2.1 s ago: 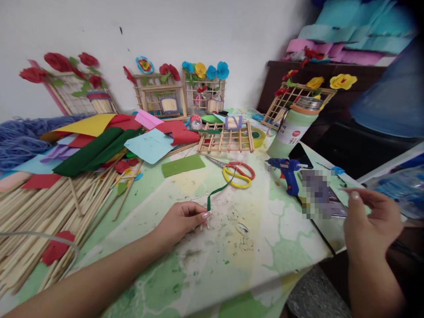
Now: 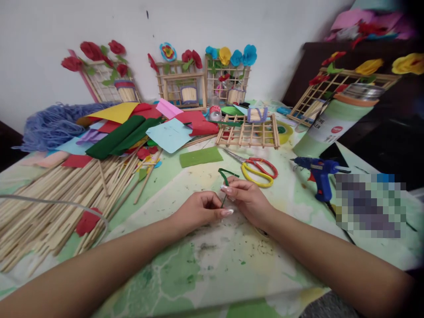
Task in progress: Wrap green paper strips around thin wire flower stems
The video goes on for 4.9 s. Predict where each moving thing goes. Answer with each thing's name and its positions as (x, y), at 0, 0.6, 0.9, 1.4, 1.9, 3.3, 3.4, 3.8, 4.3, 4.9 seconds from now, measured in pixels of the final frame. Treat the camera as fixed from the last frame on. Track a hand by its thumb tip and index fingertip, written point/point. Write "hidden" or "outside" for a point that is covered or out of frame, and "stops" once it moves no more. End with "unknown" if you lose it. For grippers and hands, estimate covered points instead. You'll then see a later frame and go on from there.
thin wire stem wrapped with a green paper strip: (227, 187) (221, 191) (221, 189) (226, 186) (224, 187) (225, 190) (225, 190) (227, 188) (225, 193) (224, 196)
left hand: (234, 212)/(218, 212) (232, 212)/(216, 218) (233, 213)/(211, 213) (231, 204)/(230, 215) (233, 209)/(214, 213) (233, 211)/(225, 219) (234, 214)/(217, 218) (232, 205)/(230, 215) (235, 216)/(217, 215) (231, 208)/(222, 215)

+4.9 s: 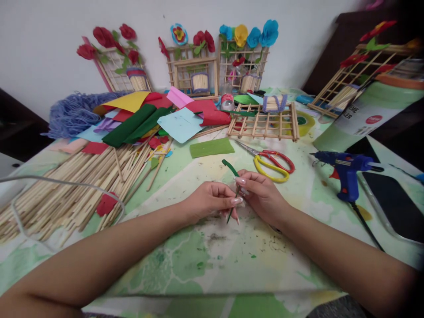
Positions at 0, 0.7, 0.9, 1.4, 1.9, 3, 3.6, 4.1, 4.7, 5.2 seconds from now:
left hand: (244, 201)/(234, 207) (243, 199)/(242, 204) (245, 202)/(231, 206) (246, 201)/(235, 205) (245, 202)/(232, 208) (249, 207)/(227, 205) (245, 201)/(230, 206) (249, 209)/(228, 205) (249, 213)/(228, 206) (249, 204)/(232, 207)
right hand: (237, 179)/(243, 186) (238, 178)/(243, 187) (236, 181)/(239, 187) (237, 179)/(239, 186) (237, 175)/(237, 182) (237, 177)/(238, 183) (237, 178)/(240, 183) (237, 179)/(237, 185) (235, 180)/(235, 187) (236, 178)/(237, 184)

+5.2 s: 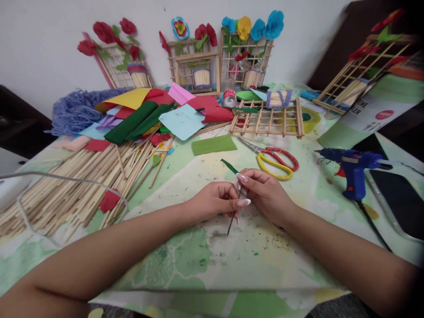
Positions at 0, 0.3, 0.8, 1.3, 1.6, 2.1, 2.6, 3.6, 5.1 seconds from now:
left hand: (252, 202)/(234, 204) (250, 203)/(235, 207) (252, 206)/(236, 207) (250, 213)/(230, 206) (251, 206)/(236, 208) (250, 211)/(232, 206) (246, 195)/(245, 206) (244, 188)/(245, 201) (251, 207)/(230, 206)

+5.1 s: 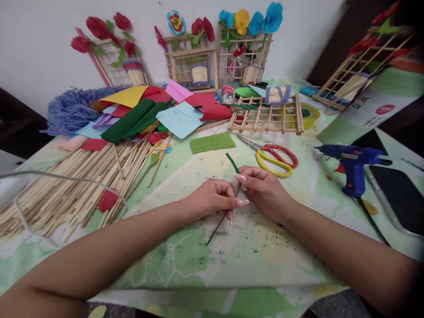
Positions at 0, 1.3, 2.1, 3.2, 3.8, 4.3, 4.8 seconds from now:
thin wire stem wrapped with a green paper strip: (236, 193) (235, 193) (233, 186) (234, 197) (234, 193) (251, 167) (251, 165)
left hand: (251, 205)/(230, 205) (246, 186)/(242, 200) (241, 185)/(239, 196) (247, 192)/(234, 196) (244, 189)/(242, 190) (239, 180)/(237, 192) (240, 180)/(239, 193)
right hand: (239, 177)/(244, 182) (240, 173)/(242, 177) (245, 182)/(233, 177) (238, 179)/(238, 183) (237, 179)/(236, 179) (270, 143)/(266, 149) (244, 169)/(247, 172)

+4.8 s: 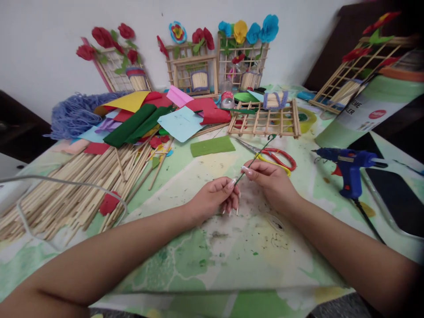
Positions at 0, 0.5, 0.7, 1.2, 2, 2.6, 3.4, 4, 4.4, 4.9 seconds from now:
thin wire stem wrapped with a green paper strip: (249, 167) (247, 169) (246, 169) (250, 170) (251, 173) (251, 172) (252, 172) (254, 173) (258, 175) (256, 169)
left hand: (239, 182)/(238, 195) (243, 188)/(238, 196) (245, 191)/(237, 199) (243, 190)/(238, 202) (246, 193)/(238, 199) (244, 195)/(235, 199) stops
right hand: (243, 171)/(245, 174) (238, 177)/(244, 183) (239, 176)/(246, 184) (245, 173)/(248, 177) (247, 168)/(252, 174) (252, 165)/(253, 168) (249, 168)/(245, 167) (258, 158)/(263, 164) (265, 151)/(269, 155) (251, 169)/(253, 173)

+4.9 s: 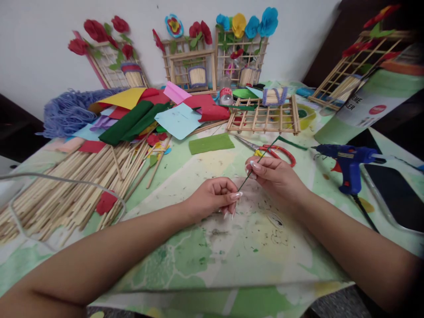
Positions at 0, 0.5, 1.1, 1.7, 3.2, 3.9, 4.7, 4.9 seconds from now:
right hand: (251, 165)/(253, 169) (249, 163)/(244, 167) (246, 169)/(237, 167) (246, 167)/(245, 170) (259, 155)/(256, 159) (253, 163)/(252, 166) (256, 158)/(253, 164) (251, 164)/(245, 169)

